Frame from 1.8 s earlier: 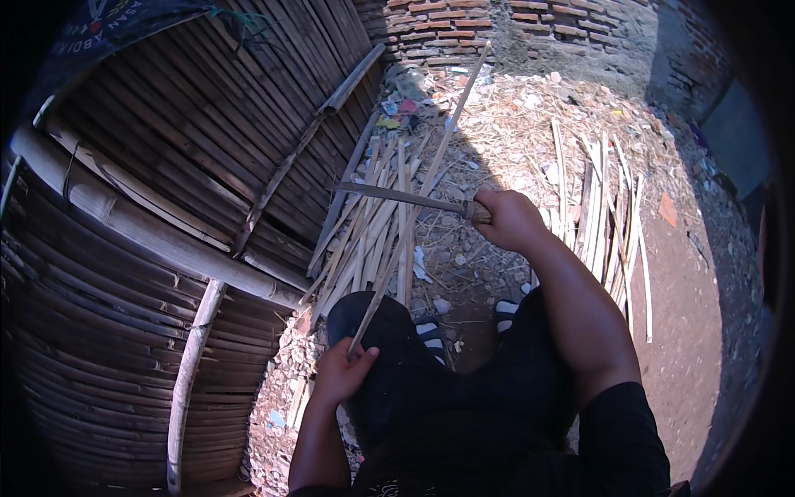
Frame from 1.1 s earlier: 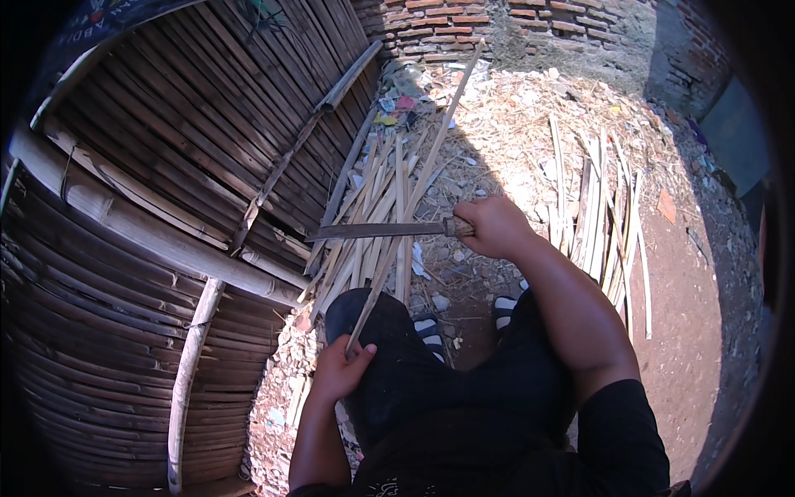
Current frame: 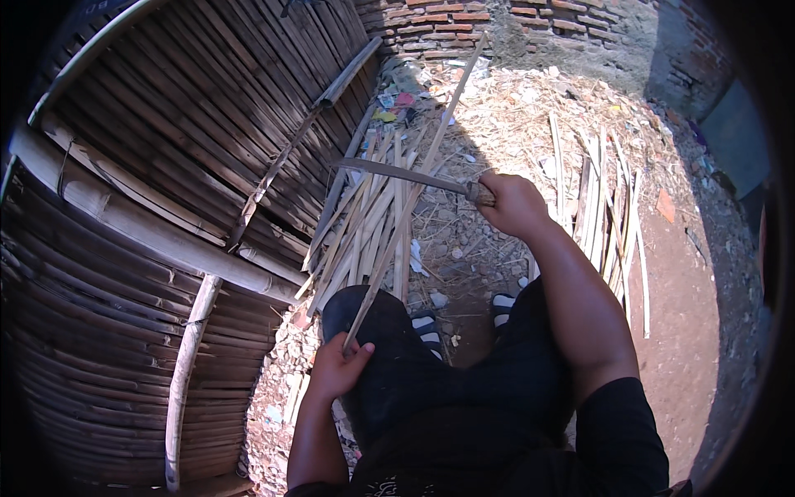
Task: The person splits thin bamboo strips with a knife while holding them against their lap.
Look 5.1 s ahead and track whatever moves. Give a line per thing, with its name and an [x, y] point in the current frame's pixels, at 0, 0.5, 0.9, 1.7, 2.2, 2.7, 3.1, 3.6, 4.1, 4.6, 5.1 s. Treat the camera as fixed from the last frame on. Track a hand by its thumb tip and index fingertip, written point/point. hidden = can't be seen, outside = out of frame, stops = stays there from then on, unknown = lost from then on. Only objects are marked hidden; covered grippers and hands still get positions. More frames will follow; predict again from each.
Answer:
long knife with wooden handle: [415, 178] [379, 255] [387, 225] [377, 273] [399, 202] [406, 182] [377, 274] [394, 218] [418, 167] [401, 204] [377, 276]
long thin bamboo strip: [416, 191] [408, 190] [409, 189] [411, 194] [409, 191] [410, 190] [414, 194] [417, 192] [416, 191] [411, 187] [397, 184]
right hand: [479, 210]/[484, 194] [456, 239]/[454, 225] [464, 232]/[466, 217] [455, 253]/[449, 236] [466, 223]/[472, 209] [473, 215]/[472, 194] [453, 249]/[447, 234] [470, 230]/[469, 214] [476, 209]/[484, 195] [471, 220]/[473, 204] [456, 252]/[451, 237]

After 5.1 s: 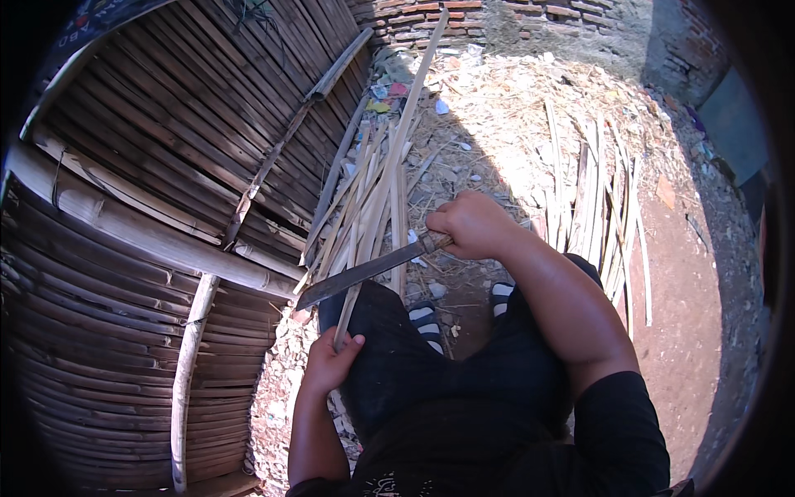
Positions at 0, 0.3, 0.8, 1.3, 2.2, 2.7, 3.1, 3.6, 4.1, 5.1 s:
long knife with wooden handle: [371, 268] [415, 151] [378, 233] [371, 265] [381, 229] [376, 251] [411, 157] [383, 238] [379, 233] [377, 247]
right hand: [451, 242]/[446, 226] [471, 194]/[481, 184] [455, 224]/[454, 208] [452, 241]/[446, 225] [459, 222]/[458, 207] [456, 234]/[454, 219] [477, 197]/[482, 182] [462, 223]/[458, 208] [455, 230]/[456, 216] [456, 232]/[451, 214]

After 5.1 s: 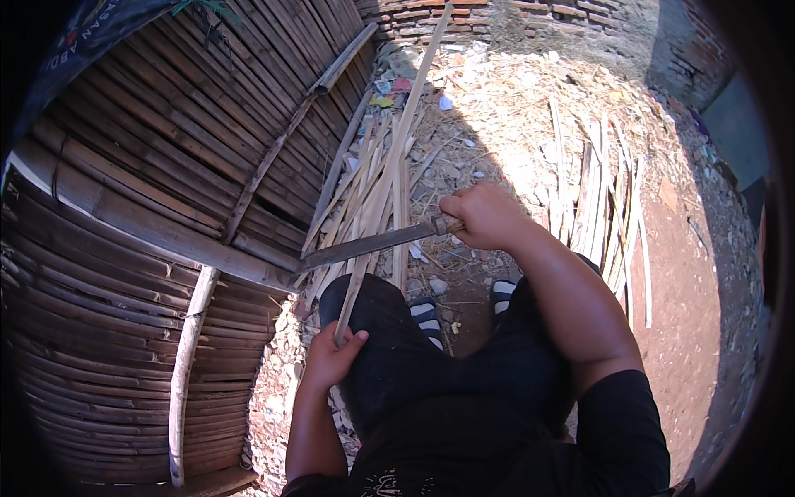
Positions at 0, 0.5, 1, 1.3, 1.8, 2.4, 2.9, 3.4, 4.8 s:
long knife with wooden handle: [380, 242] [372, 257] [410, 168] [371, 272] [409, 159] [402, 166] [359, 281] [381, 194] [409, 155]
long thin bamboo strip: [391, 168] [407, 176] [416, 179] [415, 178] [412, 172] [413, 175] [409, 176] [404, 173] [418, 174]
right hand: [460, 229]/[455, 211] [451, 239]/[448, 224] [473, 200]/[482, 188] [449, 246]/[445, 232] [472, 195]/[482, 185] [469, 199]/[475, 186] [436, 256]/[430, 242] [456, 216]/[458, 199] [473, 197]/[480, 185]

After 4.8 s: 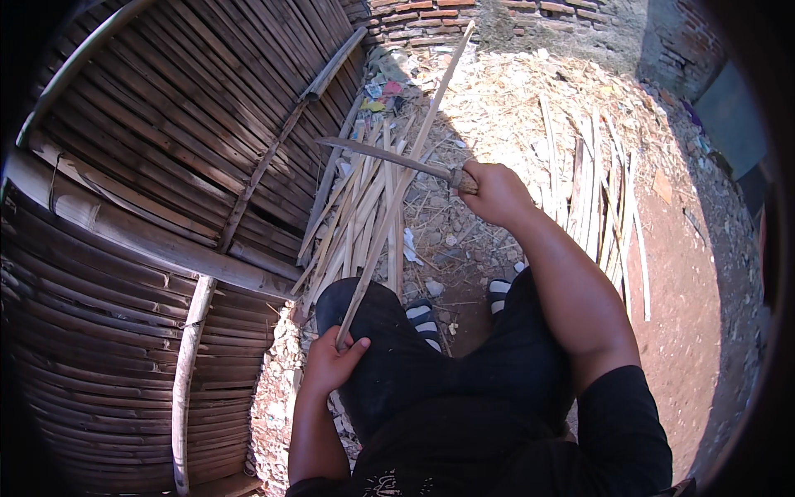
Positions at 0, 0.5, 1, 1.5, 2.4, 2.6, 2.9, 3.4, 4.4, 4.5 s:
long knife with wooden handle: [397, 159] [361, 261] [364, 240] [406, 149] [413, 140] [368, 221] [361, 255] [376, 195] [352, 287] [354, 280]
long thin bamboo strip: [407, 178] [400, 176] [391, 175] [398, 176] [408, 177] [396, 174] [400, 176] [392, 173] [399, 171] [400, 172]
right hand: [463, 198]/[468, 186] [437, 239]/[435, 225] [440, 235]/[440, 221] [460, 194]/[470, 183] [472, 185]/[483, 173] [446, 223]/[448, 209] [435, 233]/[434, 222] [449, 212]/[456, 197] [428, 254]/[423, 240] [428, 252]/[424, 239]

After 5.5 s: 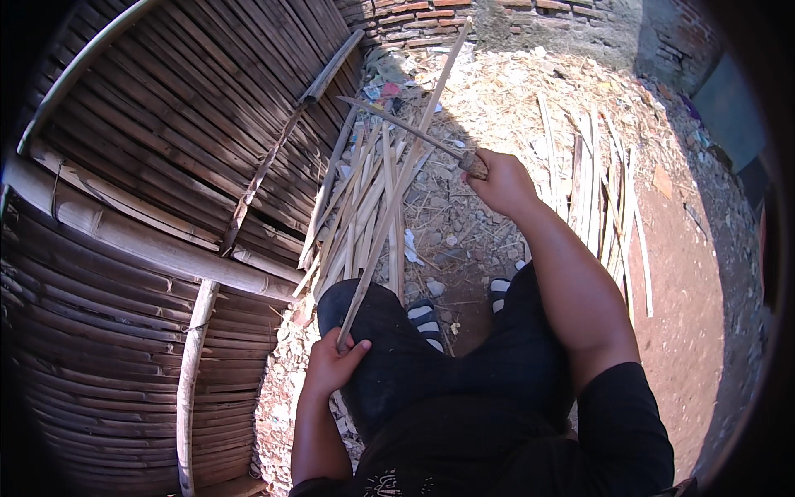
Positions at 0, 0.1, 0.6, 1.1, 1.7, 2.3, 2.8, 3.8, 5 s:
long knife with wooden handle: [414, 130] [409, 137] [361, 257] [368, 239] [395, 159] [401, 147] [352, 293] [390, 174] [391, 193]
right hand: [465, 179]/[476, 173] [464, 182]/[473, 173] [438, 238]/[435, 224] [445, 231]/[446, 217] [459, 195]/[467, 183] [459, 188]/[470, 178] [427, 257]/[422, 246] [457, 202]/[462, 186] [462, 209]/[468, 193]

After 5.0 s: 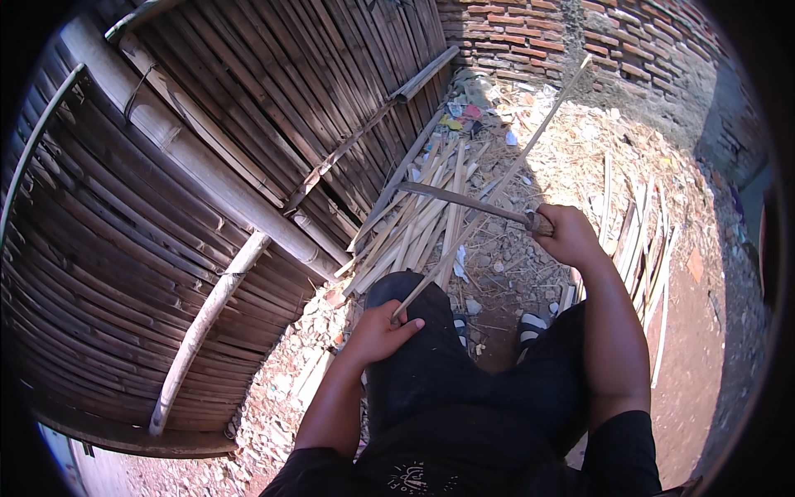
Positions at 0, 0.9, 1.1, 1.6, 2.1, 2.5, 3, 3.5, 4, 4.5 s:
long knife with wooden handle: [476, 204] [458, 222] [436, 270] [449, 238] [501, 169] [428, 270] [479, 190] [487, 177] [429, 271] [484, 185]
right hand: [533, 236]/[541, 224] [522, 248]/[527, 234] [508, 268]/[508, 253] [515, 256]/[517, 242] [536, 220]/[547, 209] [503, 264]/[500, 249] [530, 230]/[537, 217] [533, 221]/[543, 212] [502, 266]/[500, 252] [527, 229]/[537, 221]

